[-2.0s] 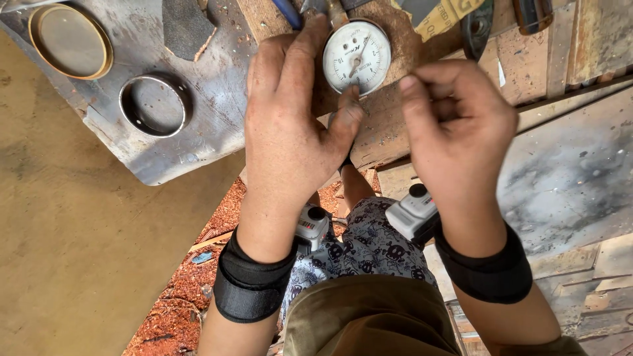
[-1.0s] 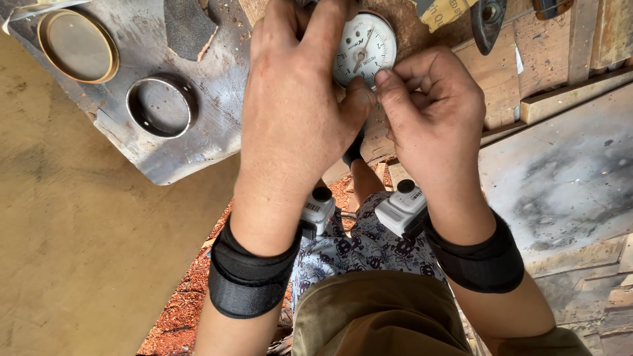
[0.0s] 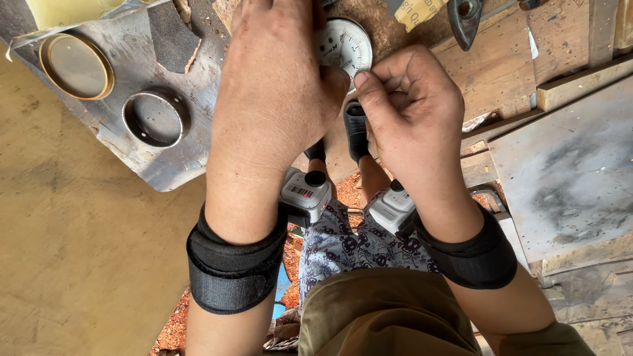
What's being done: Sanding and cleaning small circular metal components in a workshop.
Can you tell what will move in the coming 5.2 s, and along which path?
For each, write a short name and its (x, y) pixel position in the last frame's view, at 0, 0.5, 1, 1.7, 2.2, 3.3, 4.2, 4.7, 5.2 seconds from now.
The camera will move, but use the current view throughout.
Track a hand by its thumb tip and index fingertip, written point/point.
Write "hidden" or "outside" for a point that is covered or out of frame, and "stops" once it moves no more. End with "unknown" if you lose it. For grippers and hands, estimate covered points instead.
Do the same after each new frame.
white gauge dial with brass stem: (339, 55) (335, 61) (332, 66) (332, 69) (346, 61) (313, 74) (310, 66) (305, 57) (302, 54)
rusty round gauge casing: hidden hidden hidden hidden hidden (294, 71) (327, 75) (322, 69) (327, 61)
left hand: (325, 70)/(310, 6) (337, 52)/(309, 33) (285, 73)/(299, 22) (282, 82)/(292, 20) (293, 77)/(283, 54) (297, 120)/(274, 107) (297, 110)/(279, 95) (302, 117)/(290, 104) (298, 116)/(296, 104)
right hand: (361, 75)/(372, 85) (358, 80)/(370, 89) (360, 84)/(347, 43) (365, 106)/(360, 86) (371, 84)/(380, 65) (325, 62)/(321, 52) (341, 56)/(333, 41) (327, 90)/(320, 24) (350, 71)/(331, 40)

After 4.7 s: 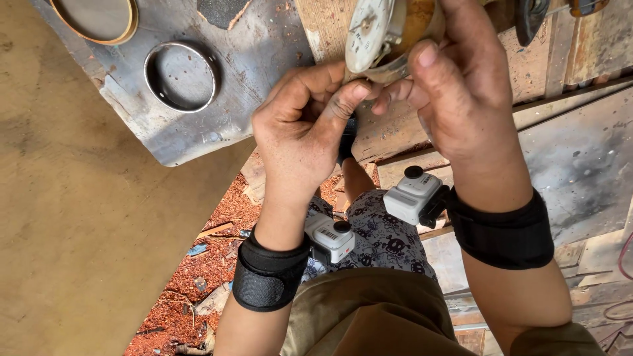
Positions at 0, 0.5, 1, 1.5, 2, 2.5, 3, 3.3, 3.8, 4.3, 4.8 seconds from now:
white gauge dial with brass stem: (370, 28) (374, 22) (351, 10) (342, 34) (134, 58) (150, 8) outside stops
rusty round gauge casing: (410, 35) (415, 28) (425, 27) (445, 30) (422, 57) (400, 67) (357, 66) (345, 70) (355, 102) (428, 105) (464, 95)
silver metal bezel ring: (182, 77) (182, 77) (182, 77) (182, 77) (182, 77) (182, 77) (182, 77) (182, 77) (194, 54) outside outside
left hand: (360, 92)/(348, 76) (365, 87)/(360, 75) (344, 84)/(339, 65) (324, 85)/(302, 74) (129, 110)/(93, 103) (125, 45)/(87, 36) (164, 77)/(73, 39) (255, 109)/(151, 56) (238, 74)/(113, 11) outside outside
right hand: (423, 56)/outside (455, 36)/(414, 8) (477, 30)/outside (507, 41)/outside (414, 77)/(420, 16) (397, 86)/outside (399, 48)/(344, 36) (367, 67)/(343, 34) (368, 106)/(350, 56) (436, 123)/(438, 66) (464, 113)/(496, 50)

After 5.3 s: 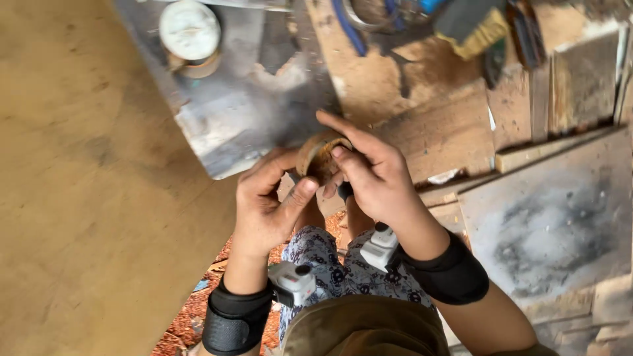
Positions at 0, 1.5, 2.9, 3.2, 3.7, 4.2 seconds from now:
rusty round gauge casing: (323, 158) (268, 105) (266, 116) stops
dark gray sandpaper scrap: (277, 47) (278, 87) (255, 132) (257, 118) (260, 118) (258, 98)
left hand: (316, 179)/(309, 156) (269, 120)/(244, 91) (272, 119)/(260, 94) stops
right hand: (334, 152)/(320, 116) (275, 88)/(273, 64) (262, 142)/(262, 108) (265, 132)/(264, 102) (267, 133)/(266, 102) (262, 111)/(260, 85)

